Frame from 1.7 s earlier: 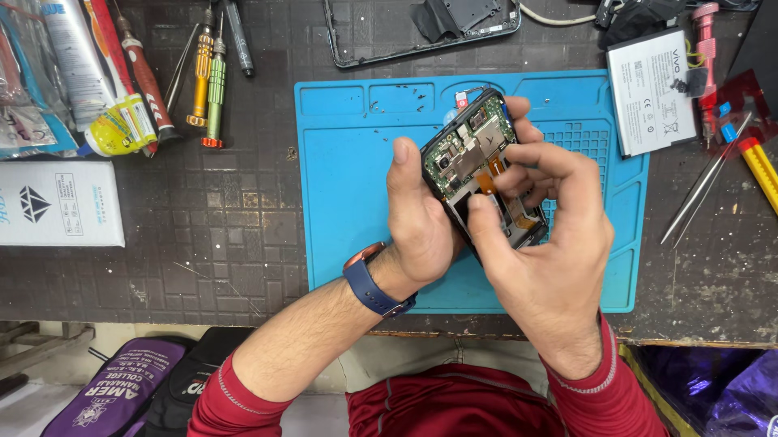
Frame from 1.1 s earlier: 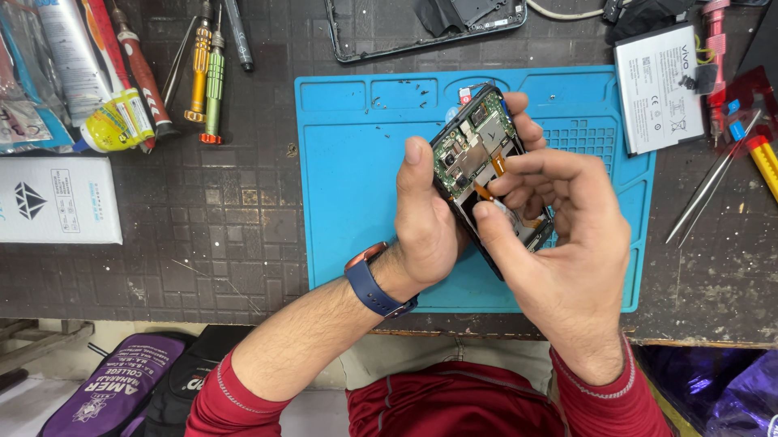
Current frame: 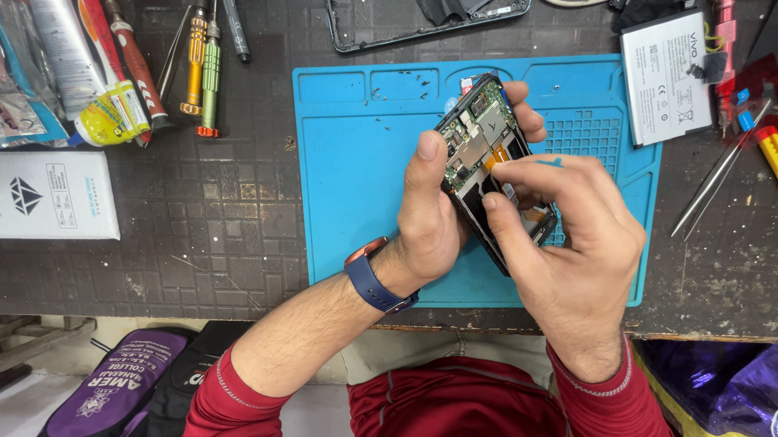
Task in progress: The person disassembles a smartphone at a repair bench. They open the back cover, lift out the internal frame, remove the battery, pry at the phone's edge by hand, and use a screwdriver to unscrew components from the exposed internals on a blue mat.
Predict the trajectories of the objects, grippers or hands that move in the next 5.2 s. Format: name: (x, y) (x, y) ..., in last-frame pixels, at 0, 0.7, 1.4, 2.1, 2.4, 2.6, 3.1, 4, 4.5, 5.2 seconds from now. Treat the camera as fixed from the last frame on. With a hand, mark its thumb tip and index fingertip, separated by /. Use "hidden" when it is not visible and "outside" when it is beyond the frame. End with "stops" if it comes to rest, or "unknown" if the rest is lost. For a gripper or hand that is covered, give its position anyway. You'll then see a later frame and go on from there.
opened black smartphone: (496, 172) (460, 175) (391, 190) (329, 178) (280, 160) (366, 149) (396, 164) (375, 175) (379, 169) (384, 161)
white Vivo battery: (666, 79) (666, 79) (666, 79) (545, 100) (543, 92) (472, 164) (554, 183) (509, 189) stops
small blue pry pick: (551, 163) (499, 173) (418, 198) hidden hidden hidden hidden hidden hidden hidden
left hand: (420, 136)/(514, 102) (394, 145)/(482, 114) (361, 174)/(413, 138) (318, 156)/(361, 124) (249, 123)/(314, 106) (336, 108)/(392, 97) (369, 138)/(417, 118) (362, 193)/(383, 139) (367, 184)/(383, 130) (358, 142)/(393, 114)
right hand: (493, 196)/(509, 169) (459, 202)/(462, 170) (386, 222)/(393, 194) (480, 149)/(536, 122) (469, 140)/(485, 122) (437, 182)/(472, 144) (546, 204)/(555, 177) (417, 216)/(423, 206) (428, 214)/(433, 200) (426, 219)/(425, 211)

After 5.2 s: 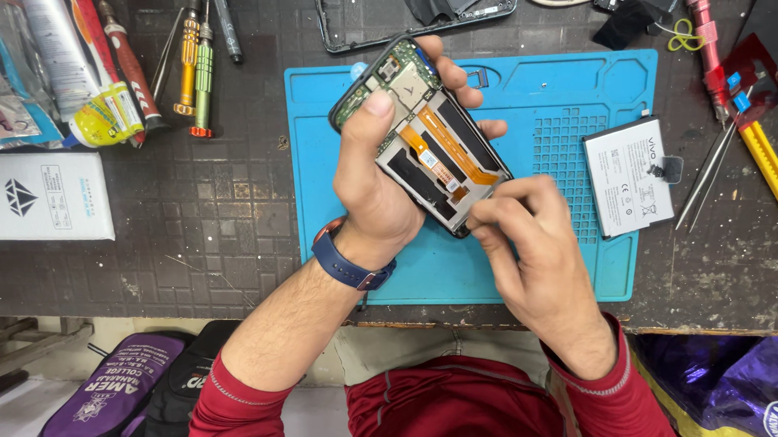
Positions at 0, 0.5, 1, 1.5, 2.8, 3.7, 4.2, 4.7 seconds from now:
opened black smartphone: (422, 137) (442, 146) (467, 158) (474, 157) (475, 154) (520, 143) (548, 160) (549, 165)
white Vivo battery: (628, 177) (635, 174) (587, 202) (498, 208) (482, 188) (508, 178) (522, 192) (521, 197)
left hand: (382, 105)/(435, 61) (401, 106)/(477, 73) (413, 84)/(517, 88) (419, 83)/(517, 91) (457, 150)/(504, 68) (513, 142)/(529, 109) (533, 183)/(541, 135) (532, 190)/(541, 141)
right hand: (477, 227)/(478, 215) (595, 200)/(689, 158) (593, 205)/(628, 185) (511, 208)/(528, 175) (500, 204)/(530, 169) (524, 191)/(573, 147) (586, 159)/(594, 144) (583, 161)/(591, 155)

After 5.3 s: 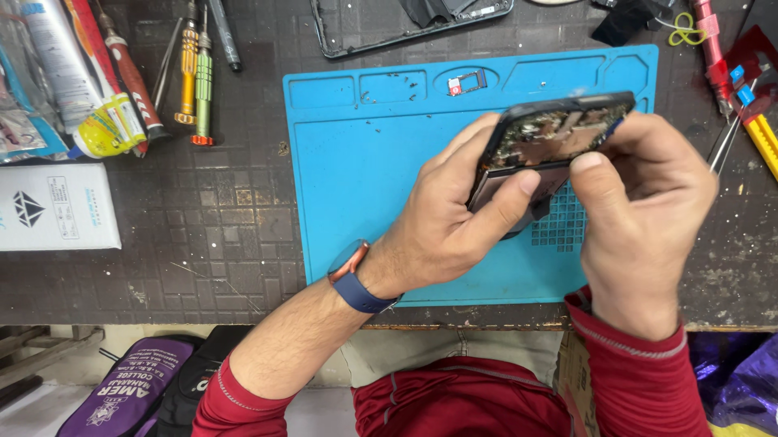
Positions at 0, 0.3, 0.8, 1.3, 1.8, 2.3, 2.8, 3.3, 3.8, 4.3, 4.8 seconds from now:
opened black smartphone: (543, 158) (522, 152) (549, 239) (524, 194) (503, 163) (499, 167) stops
left hand: (528, 184)/(534, 137) (503, 183)/(510, 110) (526, 215)/(549, 200) (500, 167)/(524, 135) (502, 133)/(512, 116) (495, 132)/(506, 125) (494, 134)/(505, 126) (493, 131)/(505, 121) (496, 129)/(507, 116) stops
right hand: (574, 149)/(581, 140) (532, 202)/(530, 160) (566, 254)/(519, 257) (529, 203)/(500, 212) (543, 185)/(543, 173) (535, 190)/(540, 182) (536, 190)/(543, 182) stops

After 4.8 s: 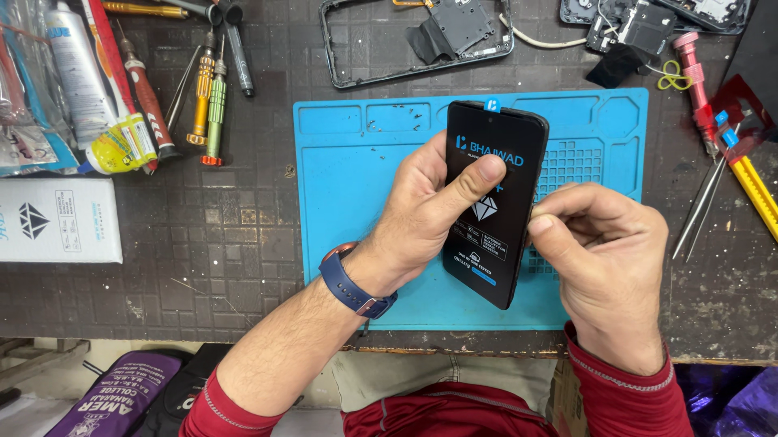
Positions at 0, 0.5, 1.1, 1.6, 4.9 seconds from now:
opened black smartphone: (492, 202) (494, 201) (490, 195) (490, 195) (517, 173)
right hand: (534, 222)/(540, 212) (534, 221)/(542, 216) (531, 217)/(541, 215) (532, 216)/(540, 214) (516, 211)/(528, 183)

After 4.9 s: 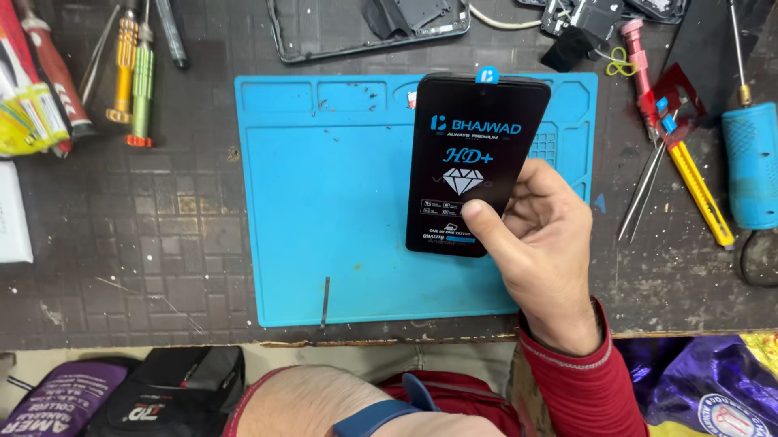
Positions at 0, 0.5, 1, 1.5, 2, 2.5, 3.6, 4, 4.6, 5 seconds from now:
opened black smartphone: (472, 164) (513, 144) (379, 145) (332, 126) (332, 123) (412, 156) (329, 121) (336, 123) (395, 161) (402, 160)
white Vivo battery: hidden hidden (397, 163) (353, 142) (353, 140) (415, 182) (340, 140) (348, 145) (399, 182) (414, 177)
black motherboard cover plate: (407, 15) (407, 15) (407, 15) outside outside (453, 131) (518, 92) stops
black phone housing frame: (371, 16) (371, 16) (371, 16) (371, 16) (371, 16) (371, 16) outside outside (419, 184) (414, 171)
right hand: (471, 204)/(482, 175) (501, 195)/(535, 173) (468, 97)/(458, 77) (400, 12)/outside outside (489, 86)/(455, 66) (459, 48)/(455, 4) outside (514, 107)/(482, 90) (487, 65)/(468, 24)

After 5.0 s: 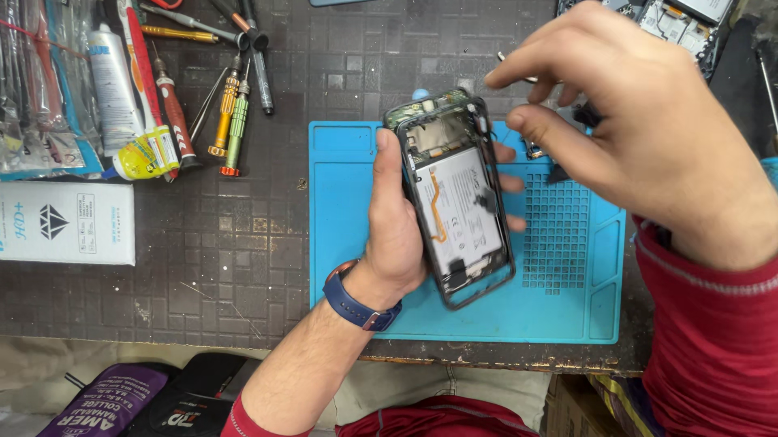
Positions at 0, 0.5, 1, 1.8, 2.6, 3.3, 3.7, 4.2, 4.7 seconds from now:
opened black smartphone: (447, 194) (428, 178) (437, 185) (451, 200) (452, 204) (453, 204) (454, 204) (443, 193) (434, 185)
white Vivo battery: (457, 210) (448, 195) (458, 189) hidden hidden hidden hidden hidden (445, 164)
black phone housing frame: (456, 204) (463, 175) (474, 173) (464, 158) (467, 154) (461, 167) (463, 168) (459, 168) (448, 169)
left hand: (375, 131)/(487, 129) (420, 163)/(451, 120) (441, 176)/(469, 128) (395, 166)/(475, 136) (401, 170)/(469, 140) (404, 173)/(476, 148) (401, 173)/(477, 153) (398, 170)/(474, 159) (370, 161)/(450, 133)
right hand: (525, 119)/(510, 87) (454, 235)/(470, 179) (459, 205)/(473, 179) (457, 181)/(468, 166) (459, 185)/(458, 168) (462, 195)/(464, 177) (461, 196)/(460, 174) (461, 205)/(455, 174) (432, 230)/(430, 171)

